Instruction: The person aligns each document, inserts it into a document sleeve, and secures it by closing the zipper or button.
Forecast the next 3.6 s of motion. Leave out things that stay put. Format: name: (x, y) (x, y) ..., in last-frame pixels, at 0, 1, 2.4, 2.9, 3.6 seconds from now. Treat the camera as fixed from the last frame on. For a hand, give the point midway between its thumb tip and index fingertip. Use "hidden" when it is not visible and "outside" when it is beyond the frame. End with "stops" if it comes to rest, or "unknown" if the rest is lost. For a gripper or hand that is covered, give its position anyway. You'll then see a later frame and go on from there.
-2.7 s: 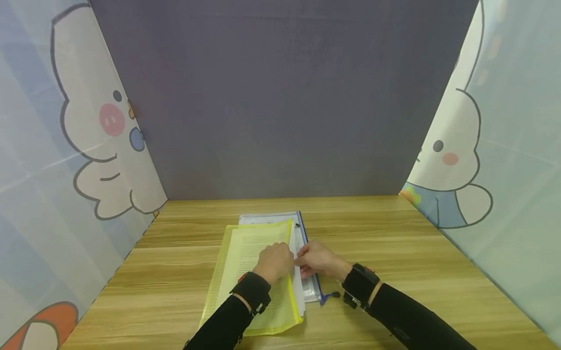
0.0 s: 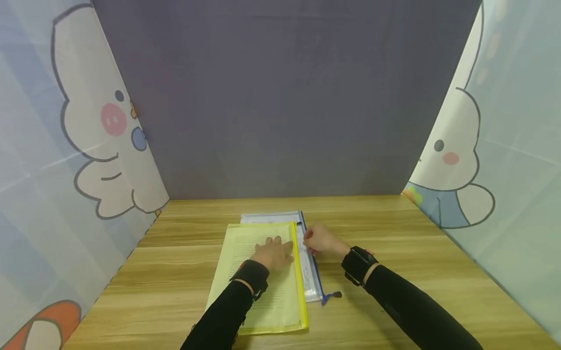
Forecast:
right hand: (304, 247) (294, 229) (298, 229) (298, 233) (299, 240)

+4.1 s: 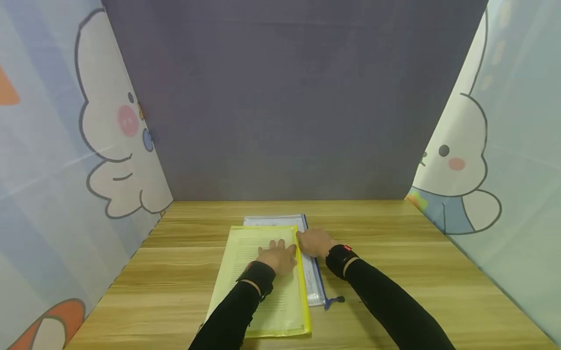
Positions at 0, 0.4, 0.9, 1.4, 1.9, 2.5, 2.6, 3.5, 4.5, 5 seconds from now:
right hand: (302, 247) (301, 249) (301, 252) (301, 257) (300, 259) (302, 267) (303, 268) (303, 273) (303, 282) (303, 283)

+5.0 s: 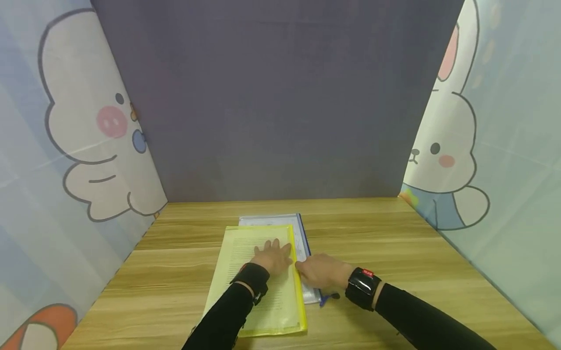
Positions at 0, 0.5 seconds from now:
left hand: (290, 258) (286, 274)

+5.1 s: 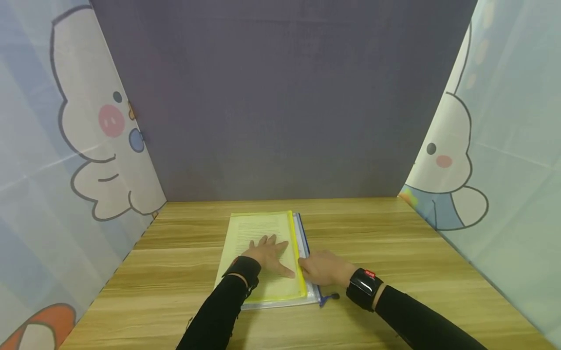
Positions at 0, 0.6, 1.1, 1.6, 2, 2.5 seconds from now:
right hand: (303, 278) (306, 287) (308, 296) (311, 303) (313, 306) (312, 309)

